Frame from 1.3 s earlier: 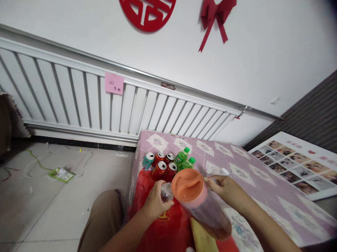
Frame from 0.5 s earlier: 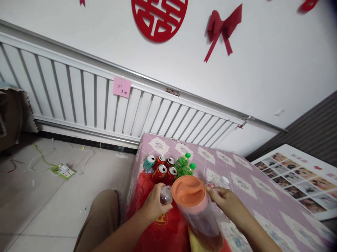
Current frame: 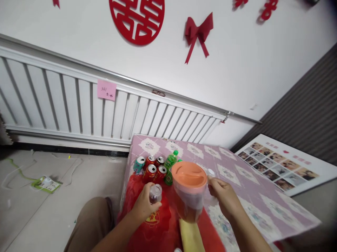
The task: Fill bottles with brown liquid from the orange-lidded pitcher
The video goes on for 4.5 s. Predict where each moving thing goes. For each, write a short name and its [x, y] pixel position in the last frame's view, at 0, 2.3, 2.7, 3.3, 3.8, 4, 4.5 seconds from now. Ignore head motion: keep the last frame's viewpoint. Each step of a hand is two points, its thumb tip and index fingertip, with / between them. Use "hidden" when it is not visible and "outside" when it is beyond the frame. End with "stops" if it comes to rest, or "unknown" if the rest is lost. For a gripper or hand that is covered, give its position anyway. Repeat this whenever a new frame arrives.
white bottle cap: [178, 250] hidden [176, 233] [161, 181] [159, 187] stops

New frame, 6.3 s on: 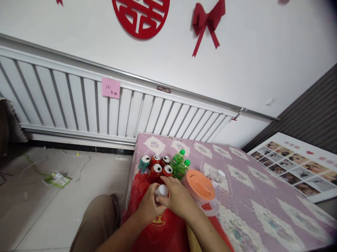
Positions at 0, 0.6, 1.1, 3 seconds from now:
small clear plastic bottle: [159, 197] [160, 197] [159, 199] [159, 205]
folded yellow cloth: [193, 240] [193, 240] [193, 240] [188, 219]
right hand: [161, 197]/[160, 178] [162, 195]/[162, 183] [161, 195]/[163, 187] [189, 214]/[191, 198]

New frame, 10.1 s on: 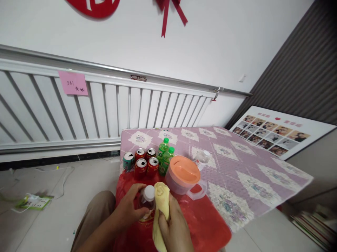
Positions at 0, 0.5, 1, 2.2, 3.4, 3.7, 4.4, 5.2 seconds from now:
small clear plastic bottle: [147, 201] [146, 200] [145, 201] [143, 201] [140, 201] [139, 203] stops
white bottle cap: [150, 193] [149, 191] [148, 191] [144, 189] [142, 191] [141, 192] [143, 192] [144, 193]
folded yellow cloth: [161, 213] [162, 203] [168, 215] [156, 221] [157, 217] [156, 224] stops
left hand: [144, 210]/[147, 187] [143, 208]/[148, 186] [147, 207]/[147, 184] [141, 205]/[143, 183] [143, 208]/[141, 184] [136, 209]/[143, 187] [140, 210]/[141, 186] [140, 208]/[144, 184]
right hand: [166, 213]/[164, 191] [174, 221]/[168, 195] [181, 234]/[172, 204] [161, 213]/[161, 192] [165, 203]/[165, 191] [160, 211]/[159, 199] stops

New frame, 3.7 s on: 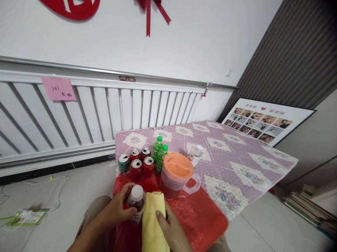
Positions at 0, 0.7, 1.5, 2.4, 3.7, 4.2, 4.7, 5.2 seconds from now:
folded yellow cloth: [154, 223] [156, 221] [155, 222] [156, 223] [155, 212] [161, 207] [153, 208] [150, 196]
left hand: [132, 210]/[139, 187] [137, 210]/[138, 187] [137, 208]/[140, 184] [136, 209]/[140, 185] [137, 209]/[140, 187] [140, 208]/[134, 181] [138, 207]/[138, 184] [139, 207]/[142, 186]
right hand: [158, 209]/[157, 197] [159, 206]/[156, 197] [158, 208]/[156, 199] [160, 209]/[158, 200] [158, 198]/[156, 185] [164, 199]/[165, 183] [159, 208]/[157, 186] [158, 206]/[153, 182]

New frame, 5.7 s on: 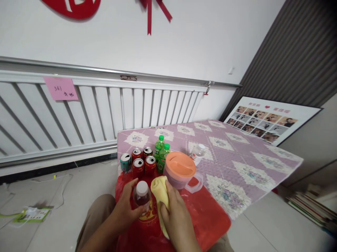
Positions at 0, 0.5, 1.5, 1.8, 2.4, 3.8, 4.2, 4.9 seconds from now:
small clear plastic bottle: [142, 200] [139, 198] [138, 198] [137, 197] [139, 198] [140, 197] [139, 207] [139, 199]
folded yellow cloth: [161, 200] [154, 210] [157, 199] [152, 203] [159, 202] [162, 209] [141, 185] [153, 219]
right hand: [165, 204]/[164, 181] [161, 215]/[155, 190] [161, 197]/[159, 177] [157, 205]/[152, 184] [163, 200]/[160, 180] [165, 206]/[162, 186] [146, 192]/[135, 180] [158, 213]/[155, 195]

